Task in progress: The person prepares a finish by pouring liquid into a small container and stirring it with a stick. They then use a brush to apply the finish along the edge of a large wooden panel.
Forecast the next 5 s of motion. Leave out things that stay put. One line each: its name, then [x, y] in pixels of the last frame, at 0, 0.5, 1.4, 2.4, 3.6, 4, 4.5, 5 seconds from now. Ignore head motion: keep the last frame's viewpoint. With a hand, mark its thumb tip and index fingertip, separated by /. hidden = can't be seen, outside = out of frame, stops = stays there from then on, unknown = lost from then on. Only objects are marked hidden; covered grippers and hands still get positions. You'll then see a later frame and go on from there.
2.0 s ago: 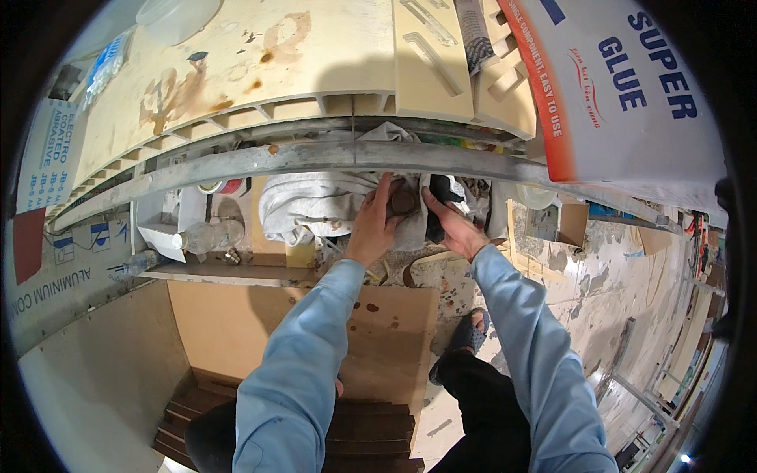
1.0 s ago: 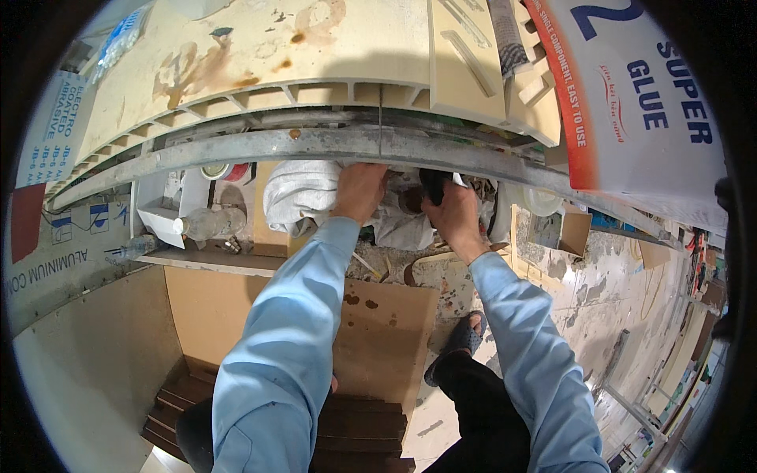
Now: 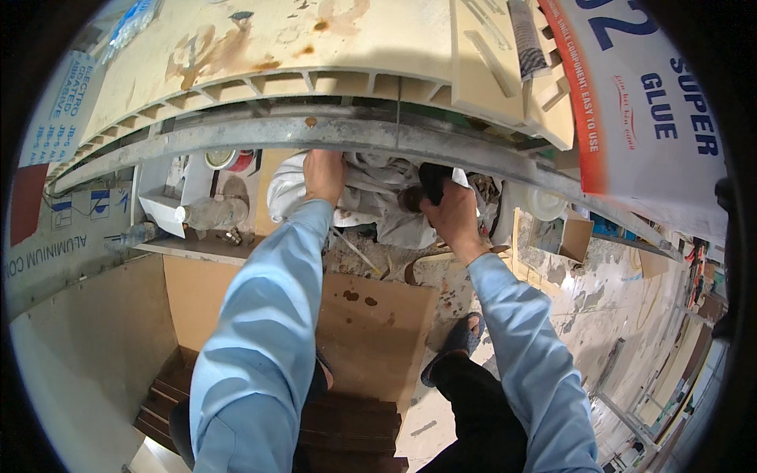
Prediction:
small cup of brown finish: [410, 199] [413, 200] [373, 241] [241, 328] [400, 465] hidden hidden hidden
black cloth: [433, 182] [436, 184] [475, 235] outside [614, 460] hidden hidden outside
left hand: [338, 159]/[338, 152] [415, 217]/[410, 184] [384, 257]/[363, 216] [270, 337]/[221, 305] outside/[400, 429] unknown
right hand: [422, 203]/[438, 194] [427, 200]/[437, 186] [476, 242]/[476, 219] outside [642, 436]/[642, 424] unknown

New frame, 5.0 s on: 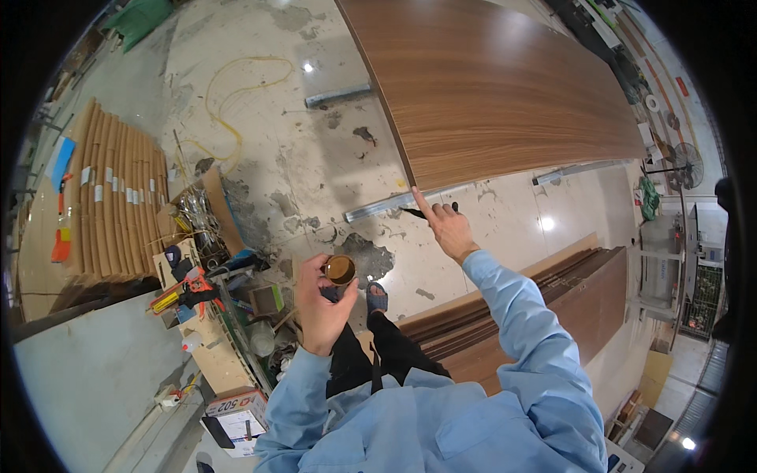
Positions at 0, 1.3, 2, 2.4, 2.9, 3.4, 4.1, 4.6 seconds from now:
small cup of brown finish: [338, 271] [308, 244] [358, 224] [404, 237] [400, 237] [351, 224] [351, 252] [355, 253]
black cloth: [419, 213] hidden [442, 253] [442, 230] [452, 264] [428, 253] [417, 233] [423, 234]
thin white-handled brush: hidden hidden [434, 225] [427, 237] [431, 240] [426, 226] [421, 207] [426, 207]
left hand: [352, 281]/[330, 258] [320, 257]/[300, 229] [365, 238]/[351, 207] [401, 252]/[397, 219] [400, 250]/[391, 220] [361, 238]/[346, 211] [359, 267]/[348, 240] [362, 268]/[352, 239]
right hand: [433, 221]/[416, 187] [434, 232]/[422, 191] [450, 240]/[452, 232] [449, 252]/[446, 246] [455, 250]/[453, 243] [436, 239]/[436, 233] [424, 223]/[426, 219] [430, 224]/[431, 220]

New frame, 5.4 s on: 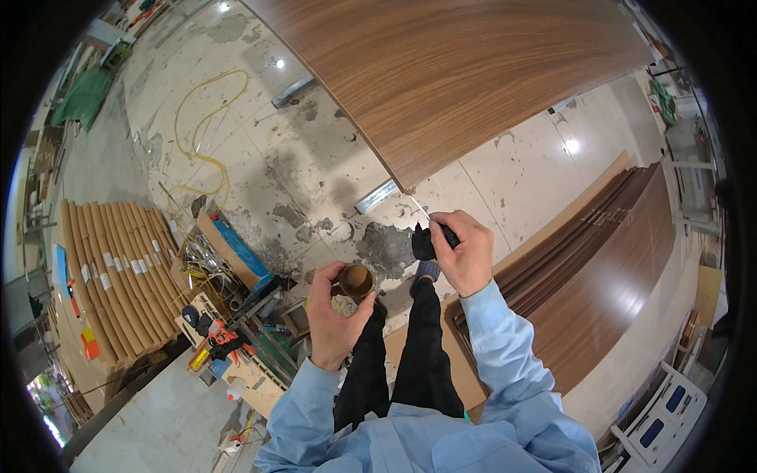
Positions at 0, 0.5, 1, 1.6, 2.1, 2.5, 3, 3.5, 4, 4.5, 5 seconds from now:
small cup of brown finish: [355, 280] [355, 278] [355, 278] [356, 277] [356, 271] [382, 254] [380, 244] [358, 248] [360, 251] [360, 253] [356, 265]
black cloth: [426, 242] [426, 245] [426, 244] [434, 232] [436, 243] [420, 243] [439, 258] [433, 242] [432, 239] [438, 233] [434, 225]
thin white-handled brush: [419, 206] [419, 206] [419, 206] [425, 202] [431, 203] [398, 259] [407, 250] [423, 205] [425, 204] [437, 198] [436, 201]
left hand: [369, 295]/[347, 266] [371, 293]/[348, 265] [370, 294]/[348, 262] [370, 294]/[348, 263] [369, 286]/[347, 255] [381, 270]/[368, 239] [384, 259]/[364, 228] [368, 263]/[346, 236] [371, 266]/[349, 239] [370, 269]/[348, 240] [365, 280]/[346, 247]
right hand: [436, 224]/[436, 218] [436, 225]/[435, 219] [438, 224]/[437, 217] [438, 223]/[440, 215] [445, 221]/[445, 216] [426, 275]/[419, 262] [442, 261]/[439, 250] [436, 225]/[437, 218] [436, 224]/[437, 217] [445, 219]/[446, 213] [446, 209]/[446, 204]

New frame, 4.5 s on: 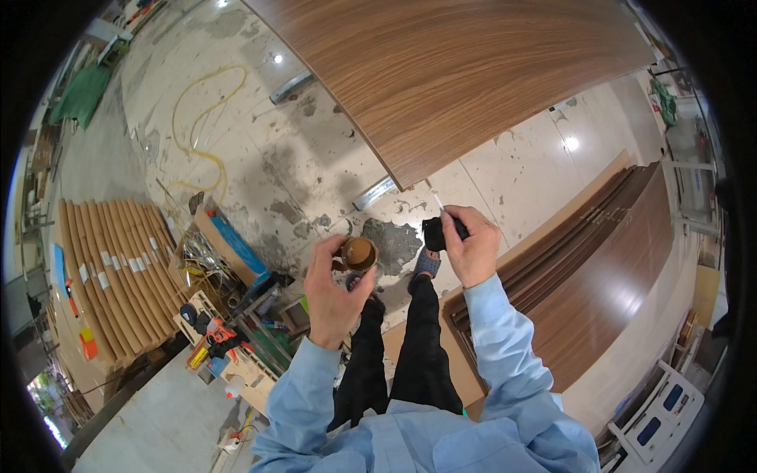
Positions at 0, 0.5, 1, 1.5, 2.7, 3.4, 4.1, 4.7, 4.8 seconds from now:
small cup of brown finish: [358, 253] [354, 264] [368, 268] [378, 270] [404, 263] [440, 250] [496, 224] [516, 185] [521, 183]
black cloth: [438, 233] [434, 224] [438, 220] [476, 182] [491, 173] [524, 154] [540, 141] [564, 131] [557, 135]
thin white-handled brush: [436, 197] [436, 200] [438, 192] [487, 154] [496, 142] [509, 136] [532, 125] [567, 106] [554, 113]
left hand: [369, 269]/[347, 240] [363, 280]/[344, 246] [378, 285]/[362, 251] [385, 287]/[375, 250] [413, 280]/[403, 244] [447, 268]/[441, 230] [498, 242]/[494, 204] [515, 203]/[517, 167] [520, 200]/[521, 165]
right hand: [444, 218]/[446, 213] [445, 208]/[446, 203] [453, 197]/[451, 191] [486, 177]/[487, 172] [512, 155]/[510, 146] [539, 137]/[539, 128] [546, 136]/[545, 128] [568, 126]/[566, 120] [563, 125]/[560, 119]

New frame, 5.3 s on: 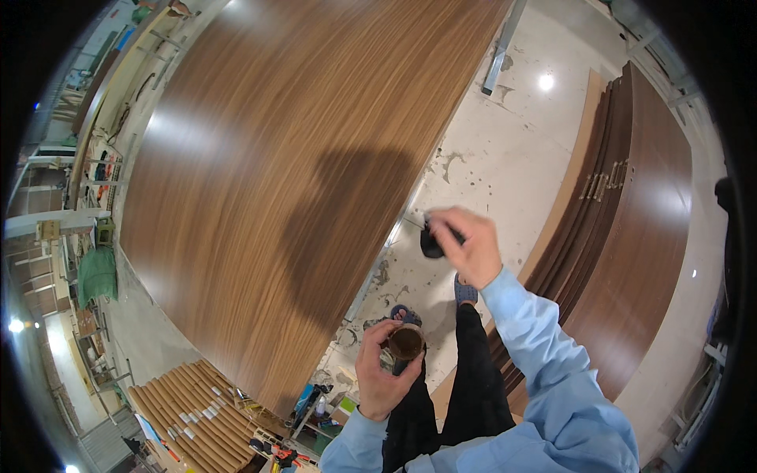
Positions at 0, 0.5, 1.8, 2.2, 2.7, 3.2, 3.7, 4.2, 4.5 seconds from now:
small cup of brown finish: [405, 343] [419, 328] [425, 310] [452, 234] [478, 202] [480, 191] [487, 186] [467, 224] [464, 270]
black cloth: [434, 240] [441, 239] [461, 208] [532, 201] [515, 178] [548, 192] [549, 188] [521, 178] [482, 147]
thin white-handled brush: [409, 222] [423, 204] [438, 172] [502, 195] [502, 187] [518, 177] [518, 171] [497, 158] [470, 114]
left hand: [419, 354]/[396, 327] [434, 339]/[409, 310] [442, 324]/[417, 294] [460, 250]/[441, 219] [486, 218]/[466, 187] [490, 209]/[466, 178] [497, 203]/[472, 172] [479, 240]/[452, 209] [478, 286]/[456, 252]
right hand: [434, 232]/[429, 223] [447, 214]/[439, 203] [459, 167]/[451, 160] [533, 194]/[528, 180] [535, 190]/[525, 180] [545, 185]/[541, 174] [549, 176]/[546, 171] [517, 168]/[515, 160] [485, 136]/[483, 129]

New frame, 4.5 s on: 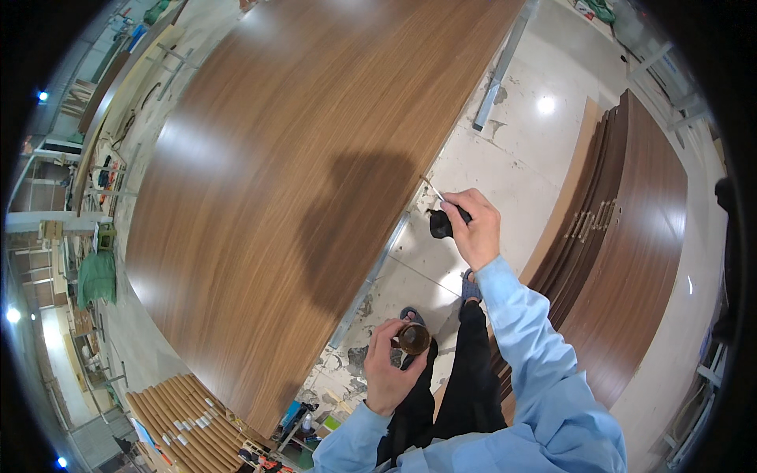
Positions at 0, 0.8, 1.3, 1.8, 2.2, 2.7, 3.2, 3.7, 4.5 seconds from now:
small cup of brown finish: [413, 338] [413, 342] [413, 345] [435, 326] [457, 305] [471, 285] [491, 253] [505, 195] [526, 158]
black cloth: [442, 222] [423, 260] [441, 235] [471, 166] [464, 189] [482, 161] [489, 128] [504, 114] [518, 71]
thin white-handled brush: [434, 189] [422, 224] [429, 198] [461, 140] [447, 165] [460, 130] [478, 96] [490, 90] [506, 48]
right hand: [447, 211]/[445, 204] [416, 255]/[411, 249] [446, 199]/[443, 194] [469, 155]/[465, 151] [458, 185]/[451, 176] [479, 135]/[476, 130] [488, 117]/[484, 111] [500, 104]/[496, 99] [514, 65]/[511, 60]

